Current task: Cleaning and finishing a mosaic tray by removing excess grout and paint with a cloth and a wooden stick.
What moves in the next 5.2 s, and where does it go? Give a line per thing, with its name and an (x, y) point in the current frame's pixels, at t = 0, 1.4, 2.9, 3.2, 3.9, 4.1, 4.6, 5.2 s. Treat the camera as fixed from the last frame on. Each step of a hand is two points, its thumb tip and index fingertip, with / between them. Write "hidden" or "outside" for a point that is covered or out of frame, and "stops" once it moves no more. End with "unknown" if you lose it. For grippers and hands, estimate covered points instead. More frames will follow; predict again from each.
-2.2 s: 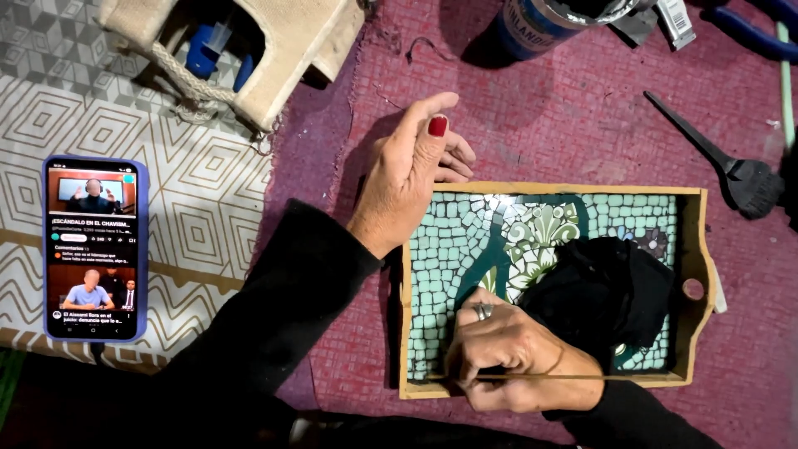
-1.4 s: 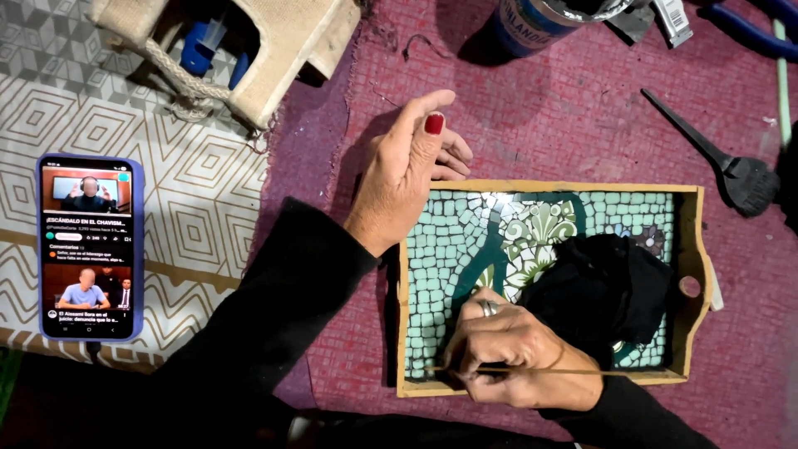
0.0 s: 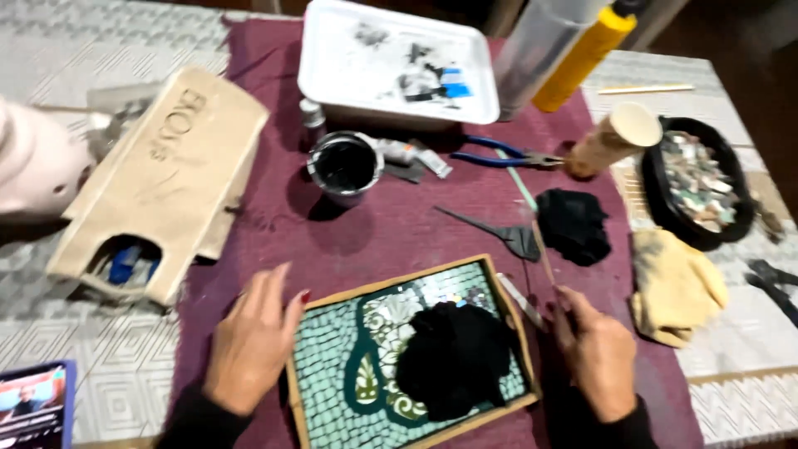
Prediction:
wooden mosaic tray: (405, 359) (405, 359) (197, 255) (298, 321) (379, 373) (380, 355) (381, 355) (390, 367)
thin wooden stick: (546, 259) (508, 357) stops
white foam tray: (399, 65) (374, 73) outside stops
black tint brush: (501, 233) (501, 233) (478, 265) (459, 298) (384, 432) (372, 430) outside outside
left hand: (298, 303)/(282, 266) (278, 345)/(261, 354) outside (99, 381)/(76, 337) (238, 437)/(176, 395) (221, 430)/(190, 366) outside/(224, 383) outside/(223, 387)
right hand: (555, 316)/(560, 291) (466, 105)/(456, 121) (499, 318)/(487, 293) (507, 284)/(503, 265) outside outside outside outside

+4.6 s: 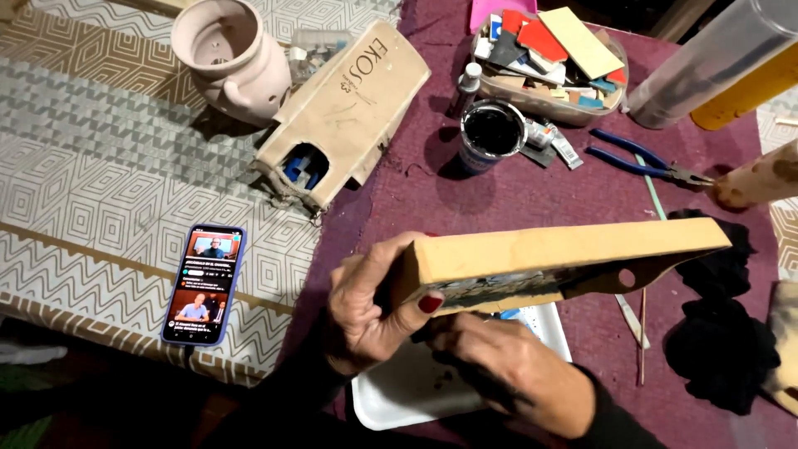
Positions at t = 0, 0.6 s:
black tint brush: (474, 370) (440, 365)

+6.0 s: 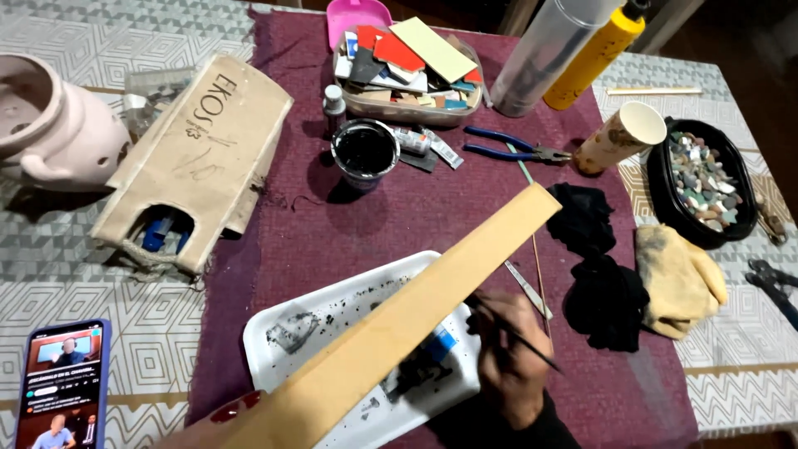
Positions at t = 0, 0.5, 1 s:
black tint brush: (505, 327) (516, 347) (508, 369)
right hand: (480, 315)/(478, 304) (478, 332)/(481, 312) (468, 351)/(470, 339)

